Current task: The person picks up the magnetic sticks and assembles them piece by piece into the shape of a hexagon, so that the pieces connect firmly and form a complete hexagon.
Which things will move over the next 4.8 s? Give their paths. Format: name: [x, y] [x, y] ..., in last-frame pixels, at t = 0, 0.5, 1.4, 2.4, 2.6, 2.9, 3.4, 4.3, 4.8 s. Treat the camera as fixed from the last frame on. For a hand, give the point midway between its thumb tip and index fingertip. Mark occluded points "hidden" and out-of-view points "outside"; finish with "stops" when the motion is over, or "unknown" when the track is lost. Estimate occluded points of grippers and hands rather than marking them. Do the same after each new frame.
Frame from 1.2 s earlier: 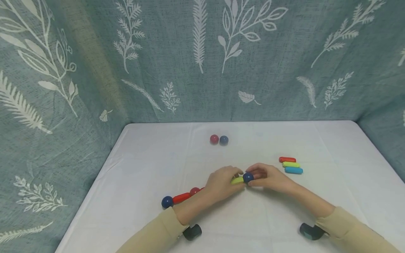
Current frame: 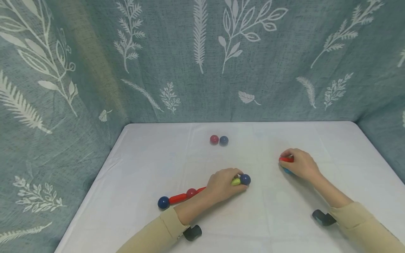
red magnetic stick: [287, 160] [274, 160] [256, 177] [244, 181] [245, 181] [244, 182] [244, 182] stops
dark blue magnetic ball: [223, 141] [223, 141] [223, 141] [223, 141] [223, 141] [223, 141] [225, 141] [255, 170] [255, 175]
right hand: [270, 158] [260, 159] [243, 176] [234, 172] [228, 156] [222, 142] [215, 142] [244, 169] [243, 175]

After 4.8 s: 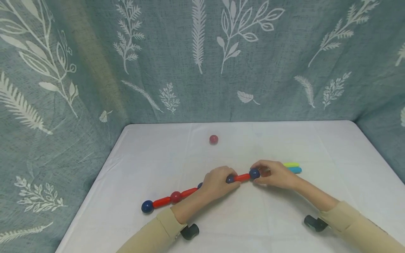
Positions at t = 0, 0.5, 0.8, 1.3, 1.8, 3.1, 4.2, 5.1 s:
magnetic ball-and-stick chain: [199, 186] [219, 181] [210, 178] [212, 164] [216, 164] [208, 169] [208, 181] [208, 182]
red magnetic stick: [242, 178] [241, 174] [245, 166] [243, 153] [243, 151] [236, 153] stops
dark blue magnetic ball: [254, 174] [253, 170] [257, 162] [255, 152] [255, 151] [247, 151] [244, 155] [243, 155]
yellow-green magnetic stick: [292, 165] [292, 165] [292, 165] [292, 165] [292, 165] [292, 165] hidden [272, 160]
left hand: [229, 179] [220, 177] [194, 179] [184, 177] [201, 170] [228, 205] [234, 155] [233, 154]
right hand: [243, 174] [235, 173] [239, 165] [237, 154] [237, 152] [230, 153] [248, 154] [259, 160]

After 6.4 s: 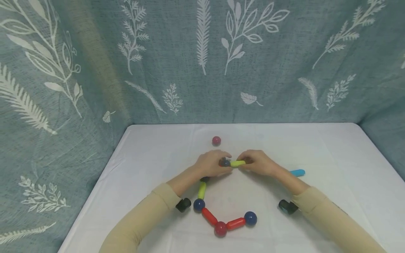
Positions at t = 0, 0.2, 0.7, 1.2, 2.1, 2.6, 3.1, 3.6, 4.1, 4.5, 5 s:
magnetic ball-and-stick chain: [201, 192] [200, 193] [198, 193] [198, 193] [198, 192] [200, 188] [200, 188] [199, 188] [199, 193] [201, 180] [222, 152]
red magnetic stick: hidden hidden hidden hidden [208, 176] hidden hidden hidden hidden [212, 173] [234, 151]
dark blue magnetic ball: [225, 163] [223, 163] [221, 162] [220, 162] [222, 162] hidden hidden hidden hidden [222, 165] [245, 151]
yellow-green magnetic stick: [238, 164] [234, 163] [233, 163] [232, 163] [232, 163] [237, 161] [237, 162] [238, 162] [238, 163] [234, 163] [256, 156]
red magnetic ball: [216, 141] [216, 141] [216, 141] [228, 143] [244, 160] [244, 161] [245, 161] [246, 162] [245, 162] [246, 160] [268, 161]
light blue magnetic stick: [297, 173] [297, 173] [297, 173] [297, 173] [297, 173] [297, 173] [299, 172] [262, 165] [255, 164] [264, 169] [275, 175]
left hand: [222, 162] [222, 164] [220, 164] [220, 164] [221, 163] [233, 161] [234, 161] [235, 161] [236, 163] [235, 219] [228, 200]
right hand: [230, 163] [226, 162] [211, 139] [218, 145] [234, 160] [239, 159] [281, 172] [249, 165] [241, 162] [234, 161] [255, 159]

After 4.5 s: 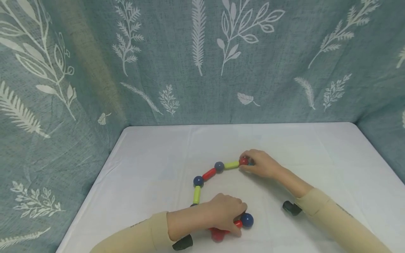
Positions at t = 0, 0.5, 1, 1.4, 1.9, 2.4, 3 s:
magnetic ball-and-stick chain: [199, 182] [220, 153] [229, 175] [229, 177] [230, 178] [235, 174] [237, 174]
red magnetic stick: [209, 174] [231, 152] [230, 154] [230, 158] [229, 158] [235, 153] [236, 152]
dark blue magnetic ball: [219, 167] [242, 152] [242, 156] [240, 162] [240, 162] [246, 152] [247, 151]
yellow-green magnetic stick: [232, 164] [254, 156] [251, 162] [247, 168] [246, 168] [251, 158] [253, 160]
red magnetic ball: [244, 161] [266, 161] hidden hidden hidden [261, 172] [261, 170]
light blue magnetic stick: [261, 170] [272, 176] [257, 183] [250, 191] [250, 190] [256, 182] [256, 183]
left hand: [233, 221] [226, 201] [230, 199] [232, 199] [210, 154] [212, 156] [214, 173]
right hand: [232, 162] [253, 159] [246, 182] [241, 190] [233, 164] [238, 153] [242, 167]

